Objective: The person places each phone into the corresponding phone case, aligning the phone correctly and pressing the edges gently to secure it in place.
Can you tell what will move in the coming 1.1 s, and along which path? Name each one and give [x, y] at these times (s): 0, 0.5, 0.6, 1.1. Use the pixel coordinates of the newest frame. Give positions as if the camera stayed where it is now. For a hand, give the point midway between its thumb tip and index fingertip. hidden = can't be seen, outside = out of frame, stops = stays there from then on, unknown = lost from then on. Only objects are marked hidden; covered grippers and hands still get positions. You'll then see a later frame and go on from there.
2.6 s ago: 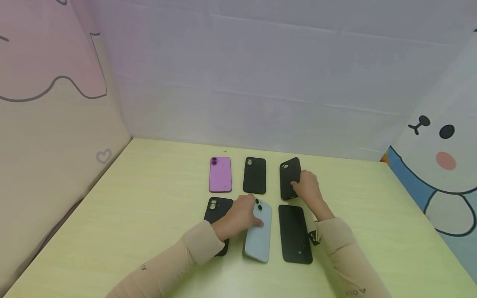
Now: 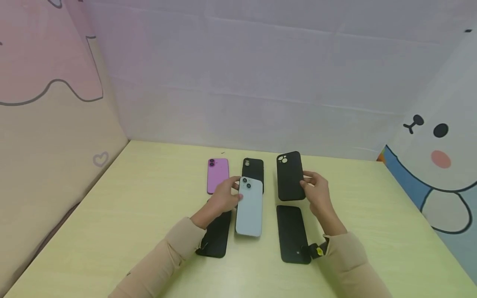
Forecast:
light blue phone: [250, 207] [248, 198] [248, 196] [248, 192]
black phone case: [291, 176] [287, 178] [286, 179] [281, 183]
left hand: [241, 186] [237, 179] [237, 177] [237, 173]
right hand: [302, 176] [299, 181] [298, 181] [293, 187]

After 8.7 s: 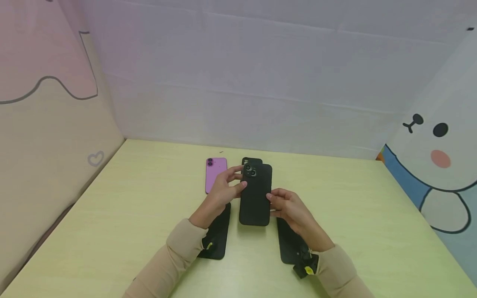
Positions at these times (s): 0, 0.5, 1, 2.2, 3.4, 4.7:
black phone case: [256, 195] [255, 197] [259, 196] [257, 192] [258, 197] [266, 182]
left hand: [245, 175] [247, 176] [249, 177] [248, 184] [250, 187] [245, 180]
right hand: [266, 196] [265, 190] [269, 189] [269, 182] [278, 181] [290, 174]

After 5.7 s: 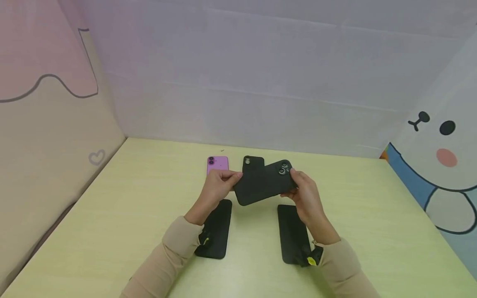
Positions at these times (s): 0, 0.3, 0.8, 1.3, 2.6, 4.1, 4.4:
black phone case: [265, 183] [264, 184] [264, 188] [267, 188] [266, 188] [269, 191] [270, 191]

